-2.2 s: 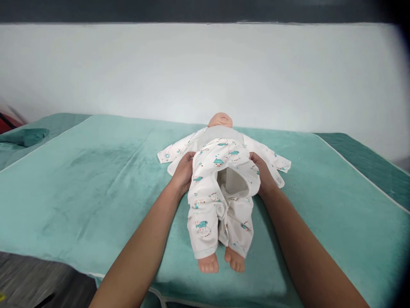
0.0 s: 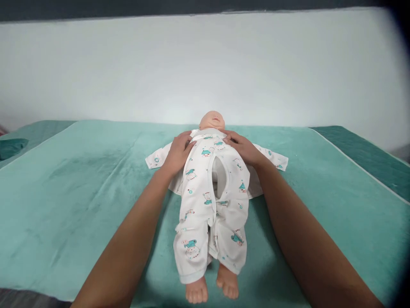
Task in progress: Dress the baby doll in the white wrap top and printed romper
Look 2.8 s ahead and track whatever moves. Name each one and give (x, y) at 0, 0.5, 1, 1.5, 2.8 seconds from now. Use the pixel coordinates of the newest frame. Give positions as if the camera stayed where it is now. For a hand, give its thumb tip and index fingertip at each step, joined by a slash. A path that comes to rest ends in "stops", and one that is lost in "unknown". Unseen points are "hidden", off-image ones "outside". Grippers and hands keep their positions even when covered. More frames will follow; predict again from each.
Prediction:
printed romper pants: (212, 202) (212, 193) stops
left hand: (196, 142)/(195, 145) (192, 133)/(190, 137) (193, 133)/(198, 133) (190, 139)/(193, 133) (188, 160)/(190, 156)
right hand: (224, 138)/(226, 146) (225, 132)/(230, 137) (225, 135)/(220, 133) (228, 137)/(222, 135) (234, 159)/(233, 154)

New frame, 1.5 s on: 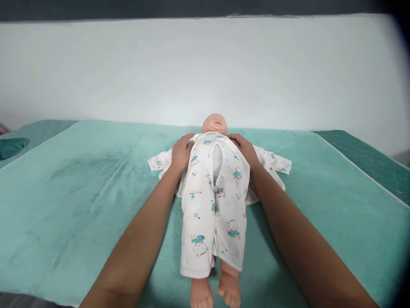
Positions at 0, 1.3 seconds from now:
left hand: (193, 142)/(195, 136) (190, 163)/(193, 159)
right hand: (231, 141)/(225, 138) (237, 163)/(236, 158)

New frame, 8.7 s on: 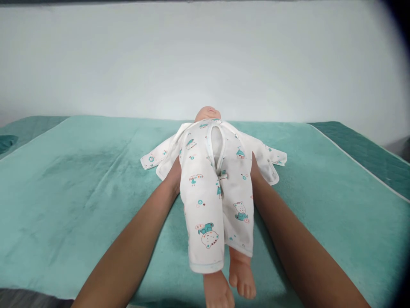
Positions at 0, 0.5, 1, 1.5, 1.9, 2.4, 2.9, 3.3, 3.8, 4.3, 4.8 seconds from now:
printed romper pants: hidden (213, 186) (212, 187) (211, 190) (212, 192) (212, 188) (211, 194) (212, 193) (211, 197) (213, 186) (215, 191)

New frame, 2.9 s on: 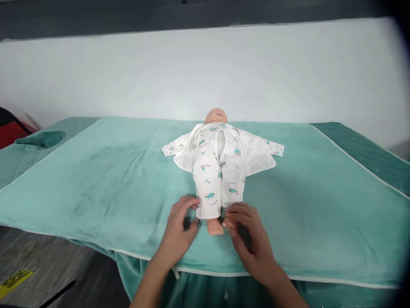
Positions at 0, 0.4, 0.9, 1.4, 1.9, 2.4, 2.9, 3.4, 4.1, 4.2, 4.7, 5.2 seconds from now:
left hand: (195, 216)/(200, 201) (212, 228)/(207, 214) (206, 228)/(197, 225) (224, 227)/(232, 206) (238, 226)/(240, 222) (238, 231)/(239, 221) (219, 215)/(221, 211) (201, 175)/(206, 167) (205, 179)/(207, 170) (204, 178)/(207, 169) (207, 176)/(207, 167) (204, 175)/(205, 170)
right hand: (235, 229)/(230, 220) (223, 216)/(215, 208) (226, 239)/(218, 232) (239, 214)/(236, 212) (248, 229)/(244, 228) (255, 236)/(252, 238) (252, 218)/(248, 220) (238, 178)/(233, 168) (235, 177)/(233, 179) (236, 177)/(234, 177) (237, 177)/(236, 177) (237, 180)/(234, 182)

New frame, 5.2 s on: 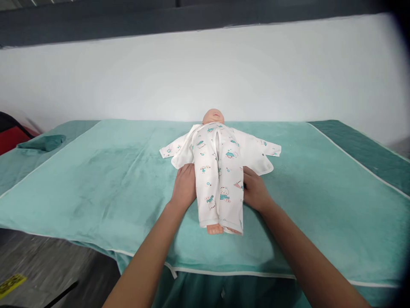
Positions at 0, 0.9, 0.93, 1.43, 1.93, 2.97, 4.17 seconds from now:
white wrap top: (250, 151) (248, 152) (248, 152) (243, 147) (225, 147) (216, 150) (212, 144)
left hand: (200, 176)/(202, 171) (185, 177)/(191, 180) (184, 177)/(190, 179) (181, 175)/(188, 176) (181, 175)/(187, 176) (178, 159)/(178, 158) (198, 166)/(198, 176)
right hand: (233, 181)/(230, 182) (260, 163)/(262, 159) (261, 163)/(266, 159) (247, 142)/(248, 143) (237, 174)/(235, 172) (210, 132)/(210, 125) (224, 128)/(222, 127)

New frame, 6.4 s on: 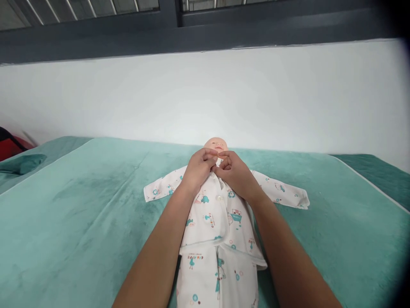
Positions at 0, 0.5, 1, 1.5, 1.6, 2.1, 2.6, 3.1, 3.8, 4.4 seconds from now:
left hand: (218, 160)/(218, 155) (214, 162)/(220, 157) (210, 162)/(220, 160) (214, 160)/(218, 162) (212, 162)/(217, 164) (218, 178)/(217, 180) (220, 175)/(220, 179) (224, 177)/(220, 173) (219, 179)/(216, 173) (217, 181)/(216, 175)
right hand: (215, 168)/(217, 156) (223, 166)/(223, 160) (222, 165)/(223, 161) (218, 169)/(226, 178) (217, 182)/(228, 185) (224, 178)/(228, 187) (223, 180)/(224, 181) (218, 187)/(219, 182) (214, 198)/(213, 169) (223, 201)/(212, 171)

